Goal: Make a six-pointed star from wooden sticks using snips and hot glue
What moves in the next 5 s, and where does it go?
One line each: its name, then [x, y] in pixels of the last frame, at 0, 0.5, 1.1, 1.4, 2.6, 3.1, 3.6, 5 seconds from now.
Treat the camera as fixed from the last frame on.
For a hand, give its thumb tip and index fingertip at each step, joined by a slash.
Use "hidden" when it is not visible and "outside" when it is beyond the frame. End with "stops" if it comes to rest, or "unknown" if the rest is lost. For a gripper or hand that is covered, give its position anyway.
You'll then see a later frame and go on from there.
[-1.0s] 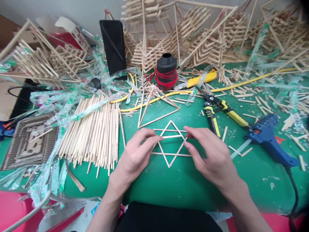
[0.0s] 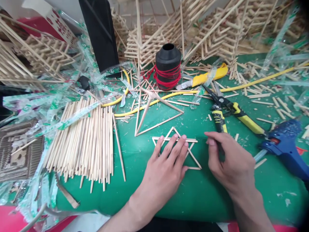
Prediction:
short wooden stick: [178, 140] [178, 140] [198, 174] [189, 178] [175, 142] stops
left hand: [187, 164]/[189, 144] [189, 166]/[190, 143] [192, 171]/[199, 166] [192, 176]/[202, 178] [183, 157]/[182, 137] [180, 158]/[188, 142] [180, 158]/[188, 142] [181, 156]/[187, 140]
right hand: [210, 143]/[203, 135] [204, 147]/[197, 141] [202, 175]/[198, 176] [201, 162]/[197, 162] [198, 150]/[193, 145] [199, 149]/[192, 144] [198, 149]/[192, 144] [197, 145]/[196, 143]

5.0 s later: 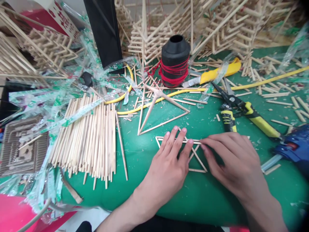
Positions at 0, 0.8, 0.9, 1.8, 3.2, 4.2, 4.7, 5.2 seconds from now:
short wooden stick: [180, 141] [177, 155] [174, 163] [175, 173] [181, 167] hidden hidden [301, 58]
yellow and black snips: [236, 109] [236, 109] [236, 109] [236, 109] outside [268, 125] [275, 121] [272, 110]
left hand: [185, 157]/[193, 141] [199, 163]/[196, 158] [199, 166]/[193, 169] [192, 179]/[186, 181] [188, 171]/[190, 179] unknown
right hand: [203, 147]/[202, 144] [206, 161]/[203, 159] [206, 165]/[203, 165] [203, 180]/[194, 180] outside/[295, 143] [243, 150]/[246, 115] [234, 137]/[231, 109] [235, 132]/[234, 124]

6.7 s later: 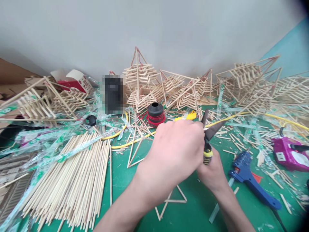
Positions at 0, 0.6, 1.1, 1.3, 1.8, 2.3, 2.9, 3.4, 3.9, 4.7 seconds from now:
short wooden stick: hidden [182, 127] [179, 125] [178, 125] [187, 121] hidden hidden [163, 162] [163, 175] [164, 172]
yellow and black snips: [207, 145] [194, 140] [192, 138] [194, 134] [201, 130] [201, 128] [212, 131] [197, 141] [197, 144] [197, 144]
left hand: [203, 134]/[196, 141] [202, 114]/[186, 89] [200, 113]/[188, 97] [185, 128]/[181, 125] [177, 125]/[178, 129] [184, 119]/[182, 124] [191, 122]/[186, 128] [154, 170]/[162, 163] [158, 177]/[161, 172] [176, 196]/[175, 174]
right hand: [190, 153]/[189, 148] [184, 147]/[186, 135] [181, 150]/[178, 138] [183, 148]/[180, 140] [184, 147]/[182, 139] [181, 142]/[180, 137] [192, 134]/[196, 141] [193, 148]/[202, 135] [176, 179]/[171, 177] [182, 177]/[177, 170]

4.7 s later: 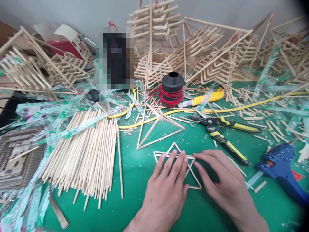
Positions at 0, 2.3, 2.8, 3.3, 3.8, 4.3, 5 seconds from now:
short wooden stick: [176, 156] [173, 153] [158, 154] [154, 177] stops
blue hot glue gun: [282, 170] outside [233, 197] [210, 188] [205, 188] stops
left hand: [190, 182]/[189, 160] [164, 154]/[173, 157] [156, 153]/[163, 151] [149, 171]/[160, 166] stops
right hand: [197, 164]/[193, 157] [267, 189]/[271, 180] [207, 189]/[220, 200] [198, 182]/[210, 192] [193, 183]/[205, 190] stops

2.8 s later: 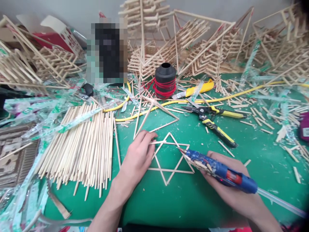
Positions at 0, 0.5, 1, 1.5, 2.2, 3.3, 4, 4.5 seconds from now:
short wooden stick: [154, 142] [151, 163] [153, 164] stops
blue hot glue gun: [221, 172] [202, 167] [198, 168] [196, 168] [196, 167] [207, 171] [221, 171] [220, 171]
left hand: [152, 142]/[159, 139] [146, 158]/[156, 152] stops
right hand: [200, 169]/[211, 177] [191, 164]/[202, 170] [187, 166]/[197, 170] [187, 166]/[196, 170] [187, 165]/[196, 169] [194, 168]/[205, 175] [204, 168]/[216, 177] [204, 167]/[217, 177]

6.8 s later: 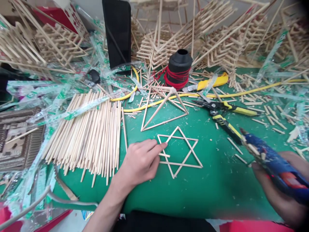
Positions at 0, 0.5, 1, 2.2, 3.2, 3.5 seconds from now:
short wooden stick: [160, 154] [162, 147] [174, 148] [180, 139] stops
blue hot glue gun: hidden hidden [261, 170] [256, 162] stops
left hand: [156, 151]/[167, 145] [153, 146]/[171, 136] [156, 150]/[176, 144] [162, 140]/[168, 138] [164, 139]/[169, 140] [160, 140]/[165, 135]

